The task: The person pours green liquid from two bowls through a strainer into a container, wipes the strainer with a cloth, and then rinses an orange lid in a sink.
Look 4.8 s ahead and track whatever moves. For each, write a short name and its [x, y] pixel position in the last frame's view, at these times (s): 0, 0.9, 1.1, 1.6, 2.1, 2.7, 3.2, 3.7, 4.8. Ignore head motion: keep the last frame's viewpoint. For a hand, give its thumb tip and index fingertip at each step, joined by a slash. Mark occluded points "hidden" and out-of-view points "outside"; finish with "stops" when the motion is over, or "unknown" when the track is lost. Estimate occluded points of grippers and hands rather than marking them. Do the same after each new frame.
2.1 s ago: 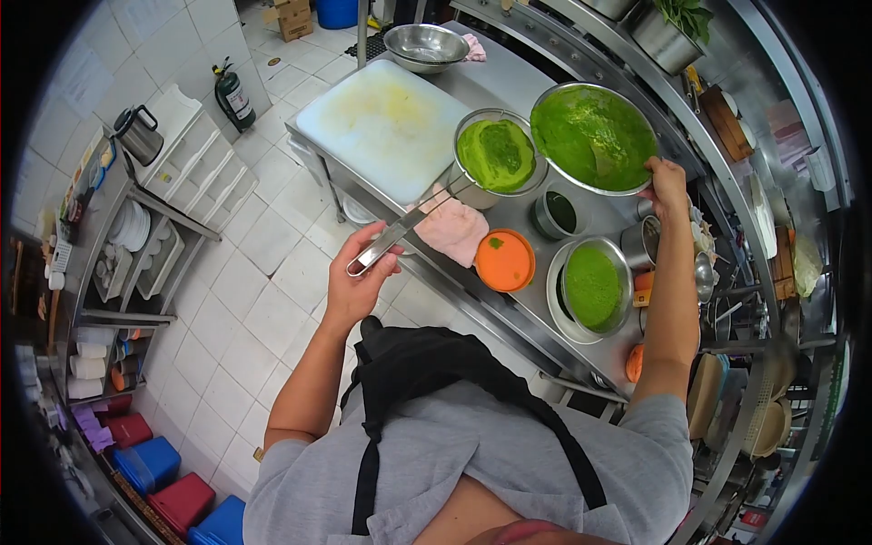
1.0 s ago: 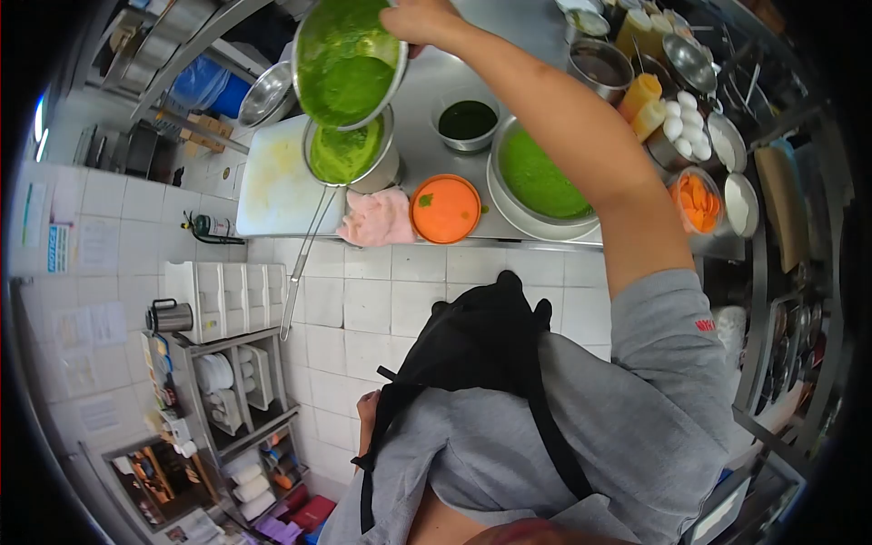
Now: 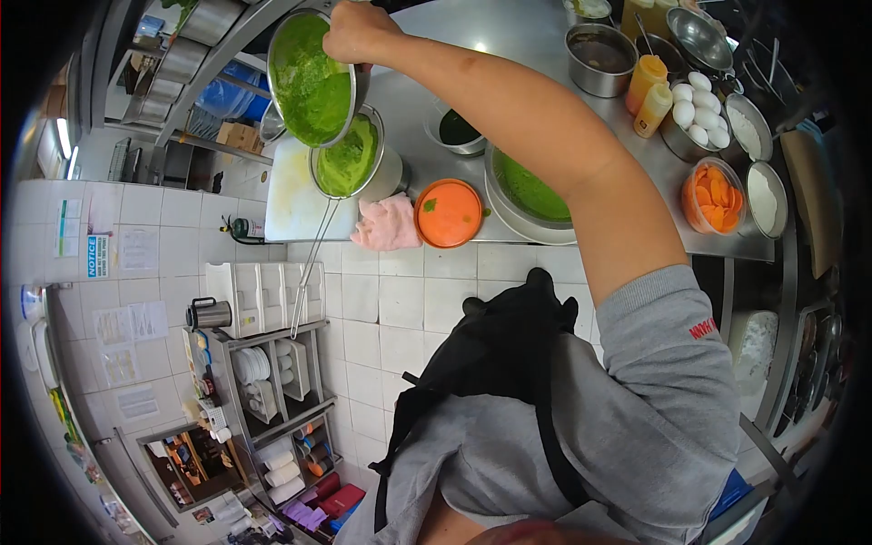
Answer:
steel mixing bowl: [315, 78] [316, 80] [312, 82] [309, 85] [304, 89] [301, 99] [296, 112] stops
left hand: [390, 376]/[394, 372] [294, 317]/[308, 304] [290, 321]/[309, 305] [349, 344]/[365, 339] [399, 381]/[403, 386] [404, 372]/[407, 375] stops
right hand: [337, 35]/[342, 32] [348, 37]/[354, 42] [345, 34]/[352, 38] [328, 31]/[340, 38] [325, 36]/[337, 37] [314, 55]/[329, 59] [303, 68]/[321, 69] stops

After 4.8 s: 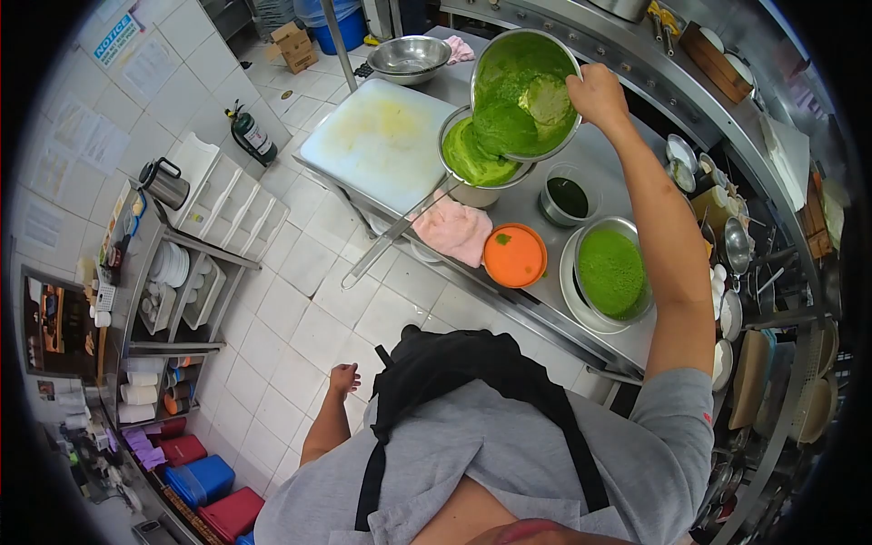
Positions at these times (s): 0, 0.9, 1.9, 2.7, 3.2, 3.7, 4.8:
steel mixing bowl: [526, 94] [527, 92] [581, 116] [644, 262] [652, 261] [676, 287] [649, 270]
left hand: [356, 363]/[356, 368] [358, 364]/[358, 369] [379, 311]/[380, 306] [362, 316]/[360, 320] [360, 327]/[358, 330] [376, 316]/[375, 319] [602, 266]/[601, 269]
right hand: [574, 79]/[576, 89] [572, 75]/[578, 81] [639, 140]/[634, 144] [674, 295]/[679, 301] [683, 307]/[683, 318] [685, 335]/[683, 334] [624, 332]/[609, 325]

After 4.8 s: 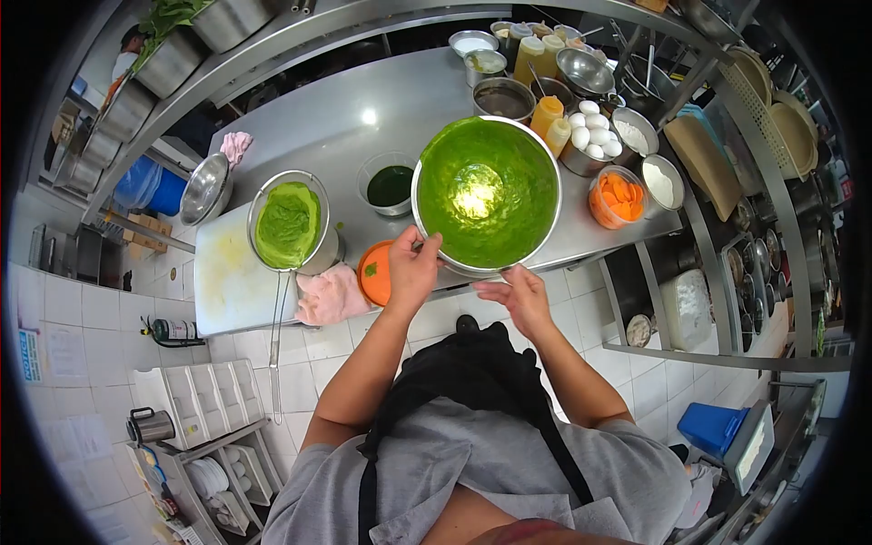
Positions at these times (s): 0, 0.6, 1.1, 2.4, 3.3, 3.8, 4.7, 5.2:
steel mixing bowl: [486, 193] [463, 193] [431, 207] [445, 247] [466, 232] [458, 221] [447, 212] [478, 230]
perforated steel colander: hidden hidden [533, 205] [478, 194] [471, 185] [463, 179] [450, 171] [482, 197]
shallow white bowl: [477, 274] [477, 274] [477, 274] [477, 274] [477, 274] [477, 274] [532, 244] [620, 264]
left hand: [438, 235]/[440, 237] [410, 235]/[410, 246] [377, 255]/[377, 270] [413, 247]/[412, 258] [418, 222]/[425, 230] [404, 213]/[415, 221] [384, 200]/[398, 208] [422, 218]/[429, 231]
right hand: [516, 264]/[500, 269] [540, 245]/[534, 249] [525, 229]/[521, 232] [551, 208]/[545, 213] [539, 196]/[534, 203] [545, 187]/[551, 211] [569, 275]/[565, 264] [665, 295]/[660, 282]

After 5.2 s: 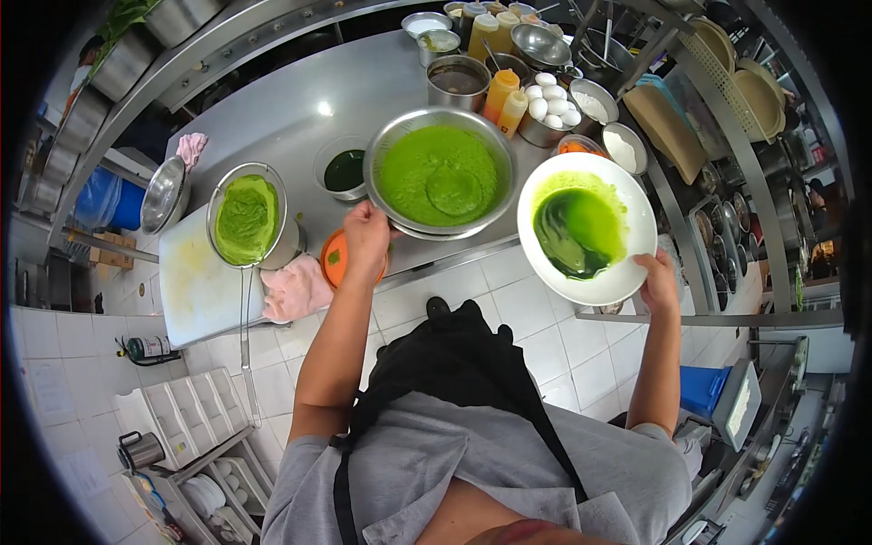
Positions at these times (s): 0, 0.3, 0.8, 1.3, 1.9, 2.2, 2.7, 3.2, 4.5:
steel mixing bowl: [439, 204] [454, 220] hidden hidden hidden hidden hidden hidden hidden
perforated steel colander: [440, 172] [455, 188] [433, 179] stops
shallow white bowl: [587, 228] [579, 212] [525, 185] [475, 167] [456, 163] [491, 177] [451, 234] [385, 299] [475, 387]
left hand: [380, 197]/[389, 210] [403, 210]/[407, 223] [393, 213]/[402, 219] [404, 236]/[410, 242] [346, 310]/[352, 307] [320, 345]/[326, 343] [305, 345]/[308, 344] [339, 349]/[342, 348] [441, 434]/[437, 409]
right hand: [636, 257]/[630, 244] [637, 242]/[629, 227] [596, 189]/[587, 186] [565, 134]/[560, 136] [560, 114]/[559, 115] [589, 173]/[580, 171] [548, 251]/[544, 239] [505, 307]/[501, 287] [516, 367]/[505, 357]

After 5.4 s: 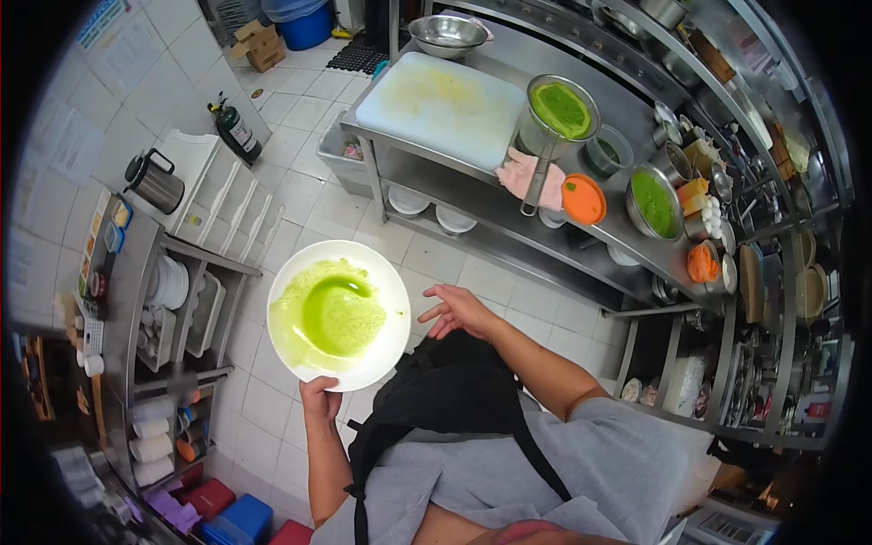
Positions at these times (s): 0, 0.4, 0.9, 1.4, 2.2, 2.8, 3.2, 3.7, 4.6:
shallow white bowl: [339, 315] [265, 234] [218, 157] [225, 89] [252, 29] [245, 7] [233, 2] outside [216, 4]
left hand: [335, 380]/[325, 344] [252, 293]/[252, 263] [199, 194]/[206, 181] [197, 113]/[208, 106] [230, 42]/[237, 40] [231, 20]/[236, 17] [229, 10]/[230, 10] [214, 3]/[211, 5] [171, 12]/[164, 18]
right hand: [437, 287]/[426, 297] [385, 216]/[384, 226] [286, 123]/[289, 132] [287, 91]/[287, 98] [319, 21]/[319, 26] outside/[262, 4] outside/[244, 1] outside outside/[222, 2]

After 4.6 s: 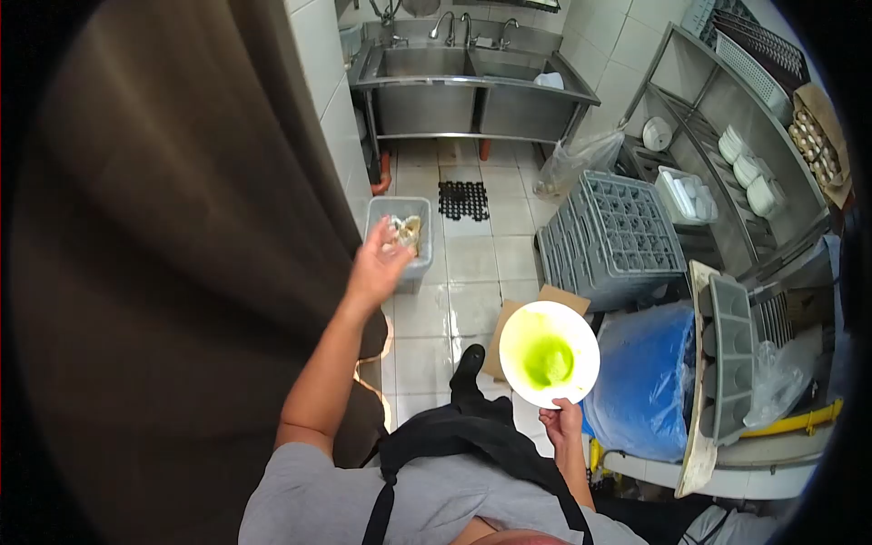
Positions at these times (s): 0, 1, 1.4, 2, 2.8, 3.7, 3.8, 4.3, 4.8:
shallow white bowl: [549, 354] [429, 101] [357, 86] [321, 94] hidden hidden hidden hidden hidden
left hand: [412, 252]/[388, 222] outside [296, 2]/outside [477, 222]/[475, 232] [541, 264]/[538, 272] [525, 299]/[526, 299] [526, 322]/[526, 319] [552, 422]/[556, 413] [502, 537]/[503, 533]
right hand: [557, 398]/[552, 392] [454, 113]/[450, 118] [366, 92]/[361, 98] [326, 99]/[327, 110] [387, 240]/[371, 246] [403, 385]/[401, 384] [399, 410]/[398, 408] [351, 434]/[336, 421] [352, 499]/[358, 485]

